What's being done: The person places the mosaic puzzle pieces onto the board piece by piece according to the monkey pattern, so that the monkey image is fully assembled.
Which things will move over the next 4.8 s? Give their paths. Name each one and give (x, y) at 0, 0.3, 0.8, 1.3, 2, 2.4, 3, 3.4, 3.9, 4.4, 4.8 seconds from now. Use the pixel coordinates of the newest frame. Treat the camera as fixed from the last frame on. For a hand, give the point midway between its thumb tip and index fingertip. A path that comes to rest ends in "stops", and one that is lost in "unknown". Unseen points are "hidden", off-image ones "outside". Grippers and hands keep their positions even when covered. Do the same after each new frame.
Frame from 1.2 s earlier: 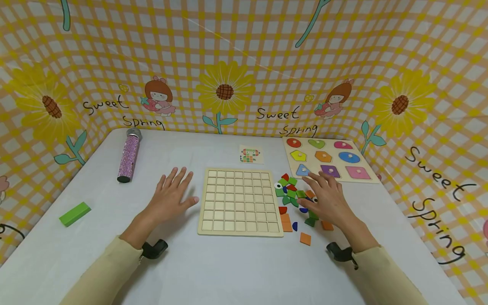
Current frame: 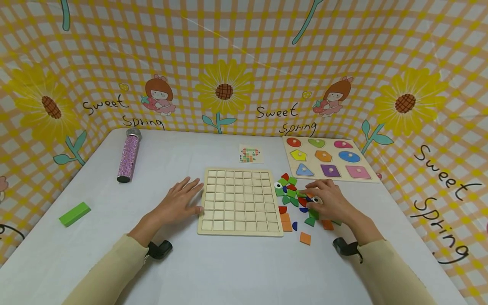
red quarter-circle tile: (303, 202) (303, 202) (303, 202) (303, 202) (304, 204) (304, 204) (291, 197) (266, 187) (238, 180) (225, 178) (221, 179)
right hand: (315, 198) (315, 199) (314, 200) (314, 201) (316, 203) (316, 204) (304, 196) (280, 187) (253, 180) (240, 178) (237, 180)

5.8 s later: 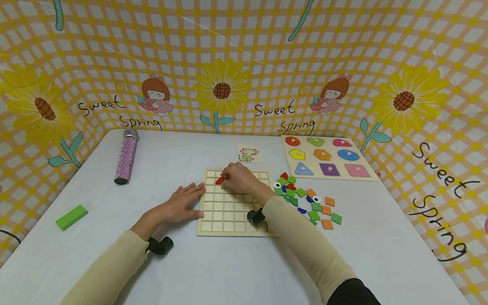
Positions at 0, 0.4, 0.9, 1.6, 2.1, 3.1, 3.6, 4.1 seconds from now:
light green square tile: (301, 192) (301, 192) (301, 192) (301, 192) (301, 194) (295, 194) (272, 187) (245, 182)
right hand: (235, 181) (245, 178) (280, 183) (310, 193) (312, 194) (309, 194) (286, 188) (261, 182)

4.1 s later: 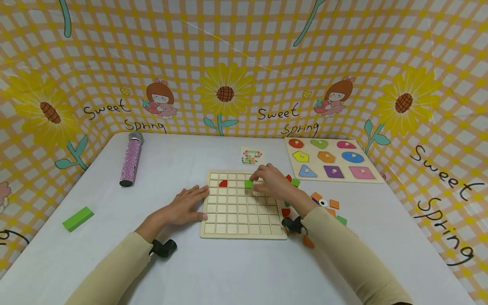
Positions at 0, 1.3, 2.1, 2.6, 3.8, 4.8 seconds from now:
light green square tile: (249, 184) (232, 183) stops
light green square tile: (294, 195) (294, 195) (294, 195) (294, 195) (294, 196) (283, 193)
right hand: (264, 184) (247, 184) (279, 181) (306, 190) (310, 198) (298, 193)

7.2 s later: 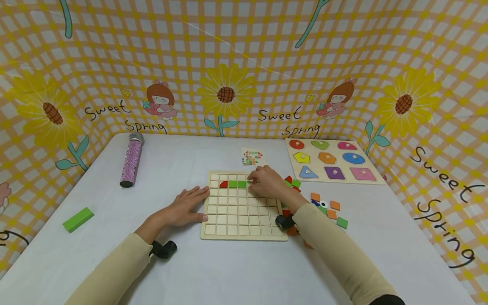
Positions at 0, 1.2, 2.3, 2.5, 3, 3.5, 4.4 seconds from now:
light green square tile: (296, 183) (296, 183) (300, 190) (301, 191) (298, 191) (274, 187) (252, 184)
right hand: (261, 183) (307, 183) (312, 190) (314, 191) (312, 191) (289, 188) (267, 184)

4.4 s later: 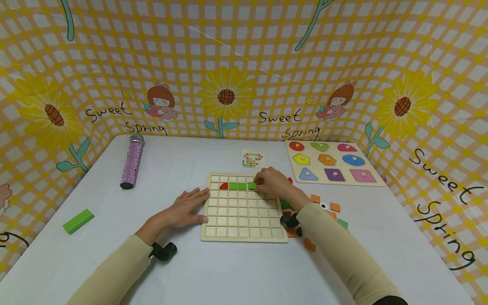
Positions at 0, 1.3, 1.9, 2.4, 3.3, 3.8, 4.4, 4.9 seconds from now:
red quarter-circle tile: (290, 180) hidden (289, 180) (289, 181) (287, 183) (286, 181) (266, 182) (260, 183)
right hand: (267, 185) (293, 174) (303, 179) (303, 182) (299, 184) (296, 182) (277, 184) (271, 186)

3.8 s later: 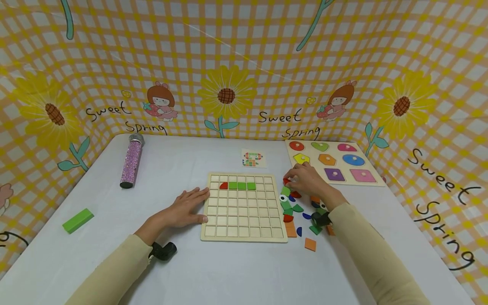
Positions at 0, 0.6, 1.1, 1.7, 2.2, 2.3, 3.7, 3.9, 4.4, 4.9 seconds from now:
red quarter-circle tile: (286, 181) (266, 182) (260, 183) stops
right hand: (297, 183) (277, 184) (271, 186) (270, 186) (270, 186) (271, 185) (305, 196) stops

